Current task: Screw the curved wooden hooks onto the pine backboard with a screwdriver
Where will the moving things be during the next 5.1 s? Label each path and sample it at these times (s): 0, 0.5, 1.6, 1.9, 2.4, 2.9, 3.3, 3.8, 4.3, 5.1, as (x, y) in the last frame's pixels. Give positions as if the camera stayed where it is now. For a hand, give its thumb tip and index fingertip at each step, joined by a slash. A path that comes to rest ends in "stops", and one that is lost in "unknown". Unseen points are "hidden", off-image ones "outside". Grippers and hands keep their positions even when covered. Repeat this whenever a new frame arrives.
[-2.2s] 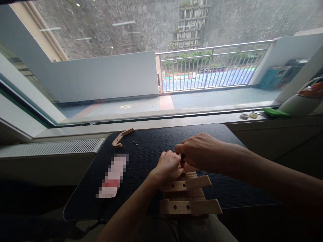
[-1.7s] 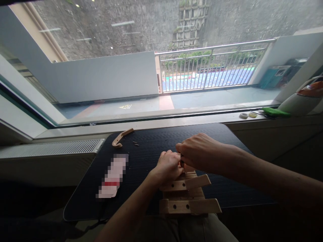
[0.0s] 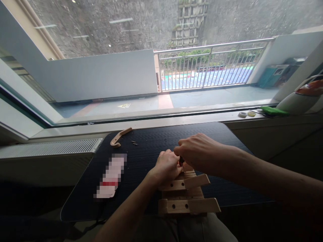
small black screwdriver: (181, 160) (181, 160) (181, 160) (181, 160) (181, 162) (181, 163) (181, 161) (181, 159) (181, 154) (179, 135)
left hand: (183, 165)/(180, 166) (183, 165)/(181, 167) (183, 165)/(180, 167) (184, 165)/(180, 167) (181, 164)/(178, 167) (182, 165)/(178, 166) (183, 164)/(180, 166) (182, 165)/(180, 166) (179, 162)/(177, 162) (181, 145)/(181, 144)
right hand: (188, 156)/(187, 161) (186, 156)/(186, 157) (186, 155)/(185, 159) (185, 154)/(185, 158) (186, 157)/(186, 163) (187, 161)/(183, 164) (187, 158)/(186, 161) (184, 155)/(188, 158) (182, 150)/(182, 152) (178, 135)/(177, 135)

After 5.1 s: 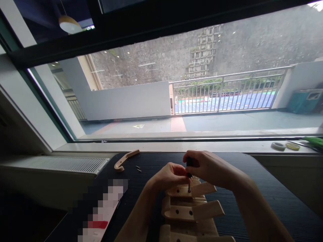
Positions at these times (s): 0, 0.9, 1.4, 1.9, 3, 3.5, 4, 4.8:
left hand: (192, 182)/(193, 179) (188, 187)/(185, 195) (183, 187)/(187, 195) (184, 186)/(186, 195) (184, 187)/(183, 194) (183, 187)/(182, 193) (183, 187)/(182, 194) (186, 185)/(182, 193)
right hand: (188, 167)/(186, 167) (189, 167)/(183, 163) (191, 166)/(179, 160) (190, 167)/(179, 161) (188, 166)/(181, 161) stops

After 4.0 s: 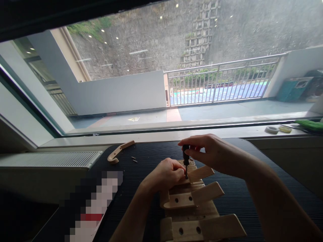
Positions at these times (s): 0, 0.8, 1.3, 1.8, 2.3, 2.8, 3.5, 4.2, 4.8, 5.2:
left hand: (182, 174)/(180, 181) (184, 172)/(180, 180) (184, 172)/(180, 179) (184, 177)/(188, 181) (184, 179)/(189, 179) (183, 177)/(186, 178) (184, 176)/(188, 177) (187, 179)/(192, 179) stops

